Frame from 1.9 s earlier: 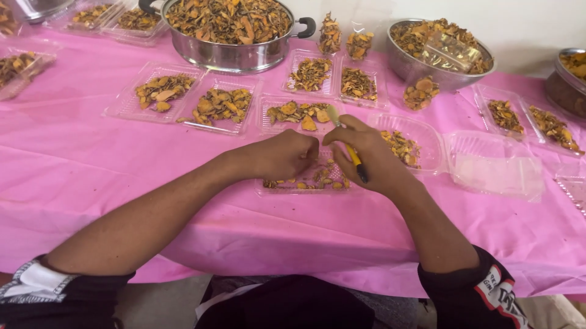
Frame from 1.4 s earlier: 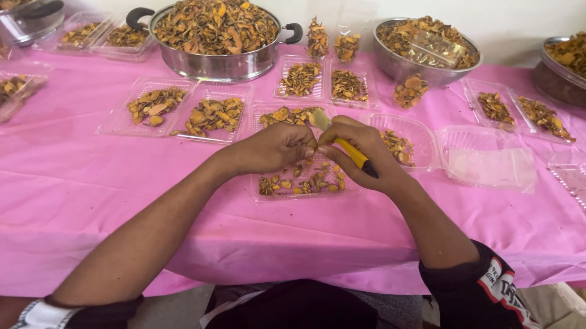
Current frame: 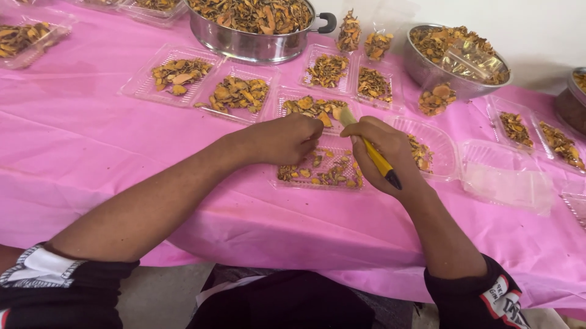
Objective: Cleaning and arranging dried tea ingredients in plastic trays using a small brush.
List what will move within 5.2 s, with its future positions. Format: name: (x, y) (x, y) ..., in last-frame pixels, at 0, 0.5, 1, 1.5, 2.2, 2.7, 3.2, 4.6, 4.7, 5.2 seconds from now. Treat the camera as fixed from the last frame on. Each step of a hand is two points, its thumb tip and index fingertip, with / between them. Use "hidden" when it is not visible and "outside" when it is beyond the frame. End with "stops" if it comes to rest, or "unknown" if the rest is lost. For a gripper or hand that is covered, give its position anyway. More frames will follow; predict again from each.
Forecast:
small brush with yellow and black handle: (371, 151) (360, 154) (359, 160) (380, 156) (372, 167) (363, 155) (376, 157) (312, 156) (313, 155) (319, 160)
left hand: (314, 144)/(312, 144) (312, 150)/(310, 149) (337, 139)/(333, 147) (329, 119)/(322, 126) (329, 118)/(323, 126) (336, 127)/(328, 137) (331, 119)/(321, 129) (300, 78)/(304, 77) (293, 89)/(296, 85) (291, 93)/(294, 95)
right hand: (355, 134)/(342, 136) (344, 147)/(335, 146) (336, 153)/(333, 150) (355, 143)/(355, 125) (346, 146)/(338, 148) (341, 134)/(343, 132) (354, 137)/(354, 127) (291, 156)/(283, 146) (288, 162)/(287, 152) (294, 161)/(286, 149)

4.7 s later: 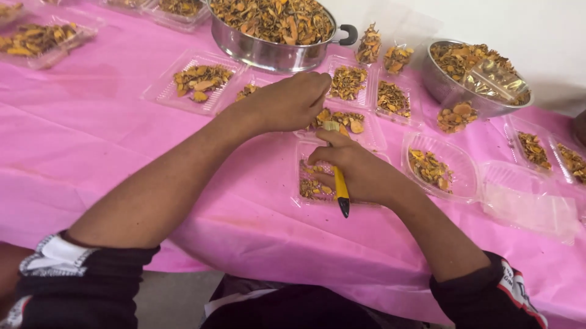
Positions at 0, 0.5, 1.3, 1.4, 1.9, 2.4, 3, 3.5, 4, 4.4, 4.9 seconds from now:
small brush with yellow and black handle: (338, 172) (342, 177) (352, 172) (350, 174) (384, 150) (423, 150) (401, 156) (410, 152) (389, 151) (405, 145) (418, 141)
left hand: (320, 104)/(322, 100) (317, 108)/(319, 109) (320, 117)/(325, 114) (322, 117)/(327, 114) (353, 115)/(354, 130) (355, 117)/(349, 126) (356, 118)/(354, 125) (352, 119)/(353, 123) (350, 121)/(351, 128) (364, 127)/(364, 135) (351, 130)/(352, 129)
right hand: (312, 178)/(311, 167) (316, 176)/(309, 164) (328, 176)/(322, 161) (327, 176)/(321, 166) (362, 131)/(360, 129) (406, 112)/(398, 109) (375, 128)/(367, 135) (380, 119)/(373, 121) (352, 142)/(360, 129) (368, 126)/(372, 127) (390, 115)/(386, 106)

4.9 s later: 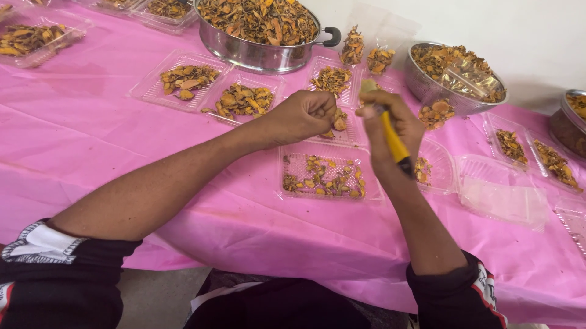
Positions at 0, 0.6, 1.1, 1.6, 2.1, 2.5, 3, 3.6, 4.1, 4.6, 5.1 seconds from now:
small brush with yellow and black handle: (389, 131) (381, 144) (373, 134) (463, 122) (374, 143) (349, 166) (338, 168) (349, 156) (365, 142) (405, 143) (376, 149)
left hand: (331, 124)/(331, 123) (332, 118)/(333, 116) (338, 124)/(337, 127) (317, 146)/(321, 147) (315, 164)/(313, 162) (316, 156)/(313, 158) (319, 151)/(317, 156) (324, 146)/(323, 153) (330, 134)/(325, 141) (325, 125)/(320, 127) (325, 122)/(319, 126)
right hand: (363, 106)/(359, 99) (360, 123)/(355, 114) (341, 121)/(346, 111) (463, 97)/(459, 93) (353, 134)/(348, 135) (326, 176)/(311, 166) (312, 176)/(307, 169) (324, 165)/(322, 161) (336, 137)/(336, 134) (400, 114)/(378, 110) (357, 124)/(348, 132)

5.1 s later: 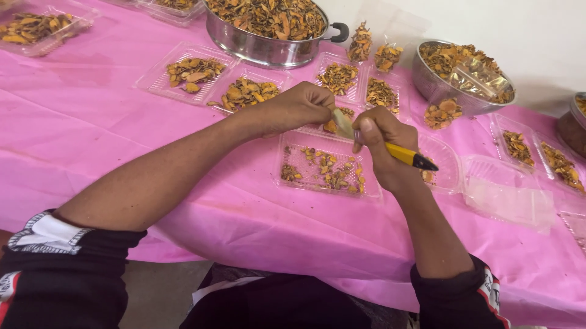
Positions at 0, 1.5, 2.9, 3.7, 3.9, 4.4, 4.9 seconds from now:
small brush with yellow and black handle: (383, 145) (378, 131) (397, 121) (473, 106) (391, 115) (351, 139) (359, 134)
left hand: (331, 118)/(325, 121) (340, 125)/(333, 134) (331, 106)/(329, 115) (319, 138)/(318, 144) (329, 152)/(329, 153) (332, 159)/(329, 159) (341, 127)/(339, 132)
right hand: (365, 120)/(355, 128) (345, 129)/(348, 122) (394, 112)/(381, 111) (462, 96)/(456, 104) (377, 133)/(370, 124) (343, 154)/(342, 150) (347, 137)/(347, 137)

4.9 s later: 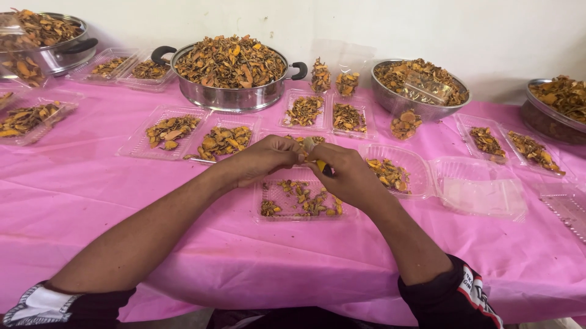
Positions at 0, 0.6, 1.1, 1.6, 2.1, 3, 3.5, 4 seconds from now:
small brush with yellow and black handle: (320, 161) (339, 147) (349, 149) (325, 144) (336, 142) (330, 141) (342, 167) (355, 194)
small dried orange root slice: (302, 157) (292, 144) (296, 141) (308, 147) (302, 142) (310, 146) hidden hidden
left hand: (305, 157)/(304, 162) (295, 139)/(296, 144) (297, 137)/(296, 142) (309, 148)/(305, 156) (298, 141)/(299, 145) (308, 144)/(304, 152) (284, 196)/(281, 186) (272, 192)/(275, 183)
right hand: (309, 166)/(309, 166) (339, 150)/(328, 135) (350, 148)/(336, 144) (314, 150)/(311, 150) (329, 141)/(324, 135) (309, 152)/(312, 144) (402, 157)/(402, 157) (344, 201)/(333, 196)

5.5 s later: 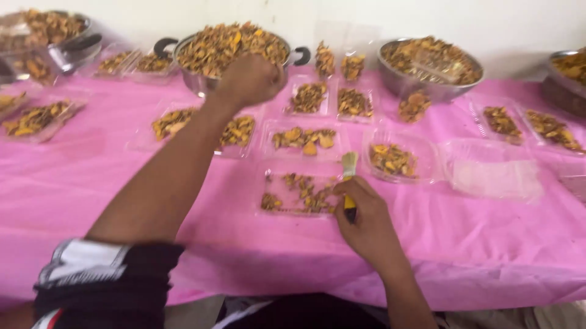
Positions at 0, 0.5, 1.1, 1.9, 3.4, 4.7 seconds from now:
small brush with yellow and black handle: (350, 188) (366, 173) (369, 120) (364, 126) (342, 144) (354, 118)
dried yellow root slice: hidden hidden hidden hidden (318, 154) (305, 145)
left hand: (283, 69)/(266, 95) (317, 139)/(295, 149) (329, 192)/(325, 186) (340, 213)/(342, 207) (315, 152)/(311, 160) (304, 141)/(298, 146)
right hand: (339, 201)/(332, 198) (363, 176)/(353, 175) (390, 82)/(360, 111) (365, 97)/(353, 118) (317, 155)/(319, 152) (355, 122)/(339, 118)

